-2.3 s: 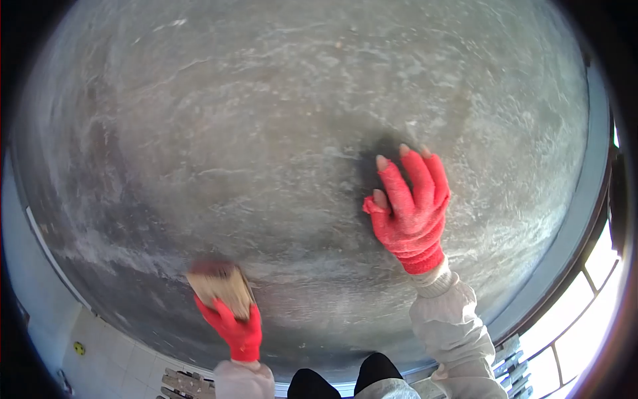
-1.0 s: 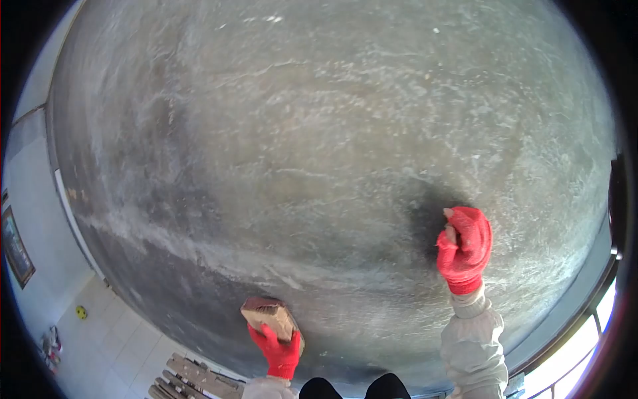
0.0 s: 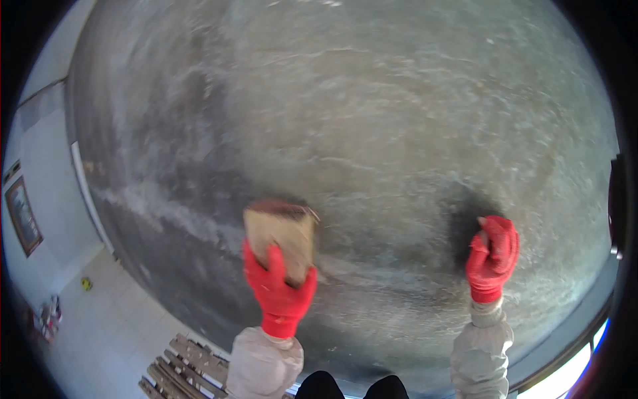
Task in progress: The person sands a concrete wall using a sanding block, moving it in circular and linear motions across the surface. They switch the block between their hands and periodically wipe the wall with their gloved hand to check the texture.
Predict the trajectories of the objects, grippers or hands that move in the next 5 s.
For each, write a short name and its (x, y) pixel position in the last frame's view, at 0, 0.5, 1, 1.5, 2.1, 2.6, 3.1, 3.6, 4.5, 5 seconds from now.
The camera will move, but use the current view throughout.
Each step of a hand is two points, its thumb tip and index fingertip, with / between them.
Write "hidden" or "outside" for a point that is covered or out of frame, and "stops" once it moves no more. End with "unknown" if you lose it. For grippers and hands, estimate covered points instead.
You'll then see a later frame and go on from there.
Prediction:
wooden sanding block: (281, 239) (272, 221) (252, 277) (247, 305) (233, 302) (197, 226) (180, 227) (202, 284) (365, 333) (473, 345)
left hand: (307, 271)/(270, 246) (298, 257)/(259, 228) (278, 294)/(241, 279) (267, 310)/(236, 299) (253, 309)/(215, 294) (217, 252)/(170, 229) (199, 251)/(156, 227) (218, 286)/(184, 273) (391, 346)/(343, 322) (473, 362)/(459, 338)
right hand: (482, 235)/(483, 218) (488, 233)/(484, 222) (492, 232)/(489, 219) (496, 229)/(494, 214) (498, 226)/(497, 209) (504, 223)/(506, 207) (485, 222)/(493, 208) (508, 220)/(513, 204) (371, 369)/(392, 343) (458, 383)/(498, 348)

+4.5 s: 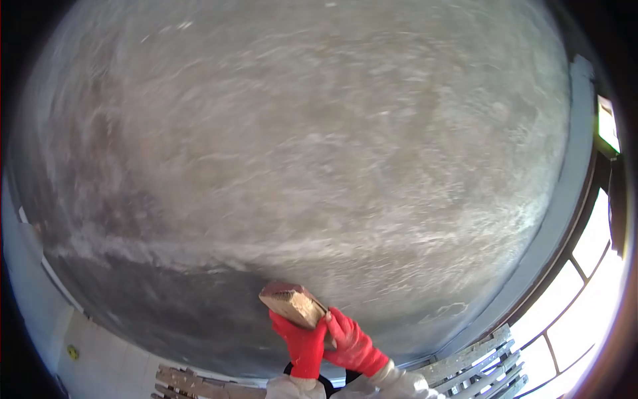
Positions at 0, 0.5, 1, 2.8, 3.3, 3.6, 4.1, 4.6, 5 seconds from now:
wooden sanding block: (296, 308) (416, 294) (476, 238) hidden hidden hidden (542, 190) (509, 259) (508, 255)
left hand: (329, 315)/(273, 303) (421, 311)/(398, 292) (434, 310)/(428, 290) unknown
right hand: (318, 342)/(323, 312) (416, 336)/(446, 291) (451, 266)/(491, 240) unknown

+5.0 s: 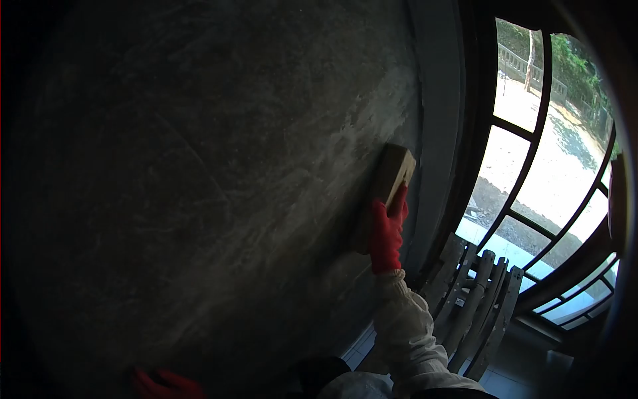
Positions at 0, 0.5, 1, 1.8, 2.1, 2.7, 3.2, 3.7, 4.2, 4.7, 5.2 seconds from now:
wooden sanding block: (388, 195) (219, 184) (217, 236) (162, 303) (336, 252) (131, 313) (178, 393) outside outside hidden hidden
left hand: (158, 364)/(135, 367) (154, 373)/(132, 368) (152, 374)/(129, 371) (124, 389)/(103, 387) (131, 387)/(109, 385) outside outside outside outside outside outside
right hand: (373, 199)/(404, 182) (228, 268)/(262, 178) (198, 300)/(233, 236) (177, 350)/(168, 314) (321, 252)/(363, 233) (173, 341)/(127, 328) (200, 398)/(180, 396) outside outside unknown

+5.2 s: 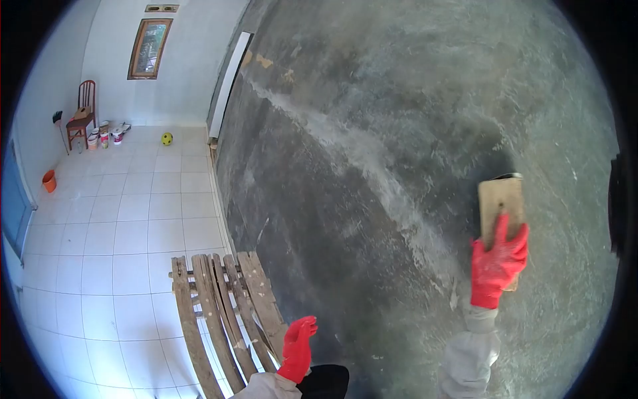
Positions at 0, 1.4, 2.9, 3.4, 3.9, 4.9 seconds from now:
wooden sanding block: (500, 224) (390, 276) (399, 190) (382, 152) (364, 162) (303, 207)
left hand: (306, 321)/(313, 317) (400, 275)/(374, 262) (396, 215)/(382, 175) (383, 172)/(364, 133) (369, 180)/(346, 138) (314, 198)/(296, 188)
right hand: (471, 247)/(494, 215) (416, 280)/(417, 260) (506, 238)/(507, 223) (506, 240)/(506, 221) (508, 243)/(507, 224) (502, 232)/(505, 221)

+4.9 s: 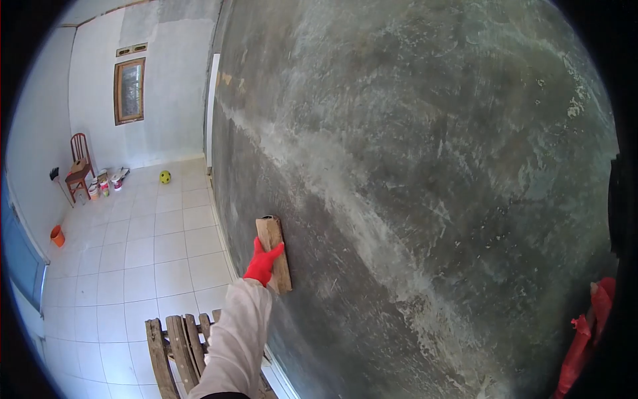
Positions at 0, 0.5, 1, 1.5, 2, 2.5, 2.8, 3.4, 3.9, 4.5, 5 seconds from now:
wooden sanding block: (273, 252) (264, 207) (314, 119) (372, 202) (330, 339) (413, 345) (454, 386) (411, 376) (344, 363) (318, 323) (306, 250)
left hand: (282, 240)/(263, 228) (272, 193)/(257, 184) (328, 123)/(292, 93) (390, 226)/(344, 153) (345, 325)/(304, 307) (421, 370)/(393, 329) (461, 395)/(447, 382) (424, 385)/(402, 377) (363, 355)/(330, 338) (330, 313)/(296, 297) (322, 255)/(290, 225)

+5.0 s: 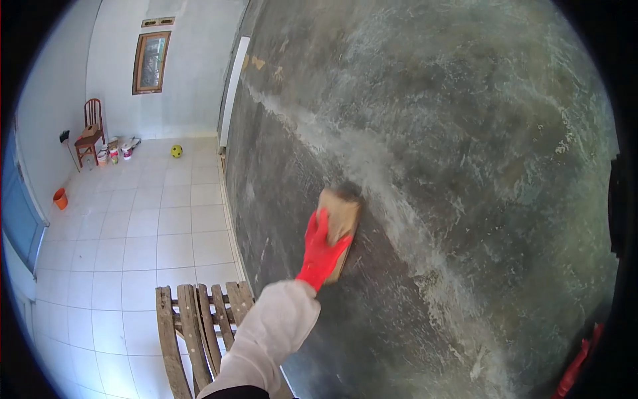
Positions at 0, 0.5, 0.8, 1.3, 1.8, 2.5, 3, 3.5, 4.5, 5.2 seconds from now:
wooden sanding block: (337, 229) (356, 179) (311, 241) (315, 216) (338, 208) (294, 220) (336, 200) (452, 266) hidden hidden
left hand: (350, 236)/(326, 206) (362, 199)/(346, 160) (323, 236)/(299, 214) (331, 223)/(313, 193) (344, 229)/(332, 196) (299, 204)/(285, 194) (344, 196)/(329, 169) (454, 285)/(454, 242) unknown

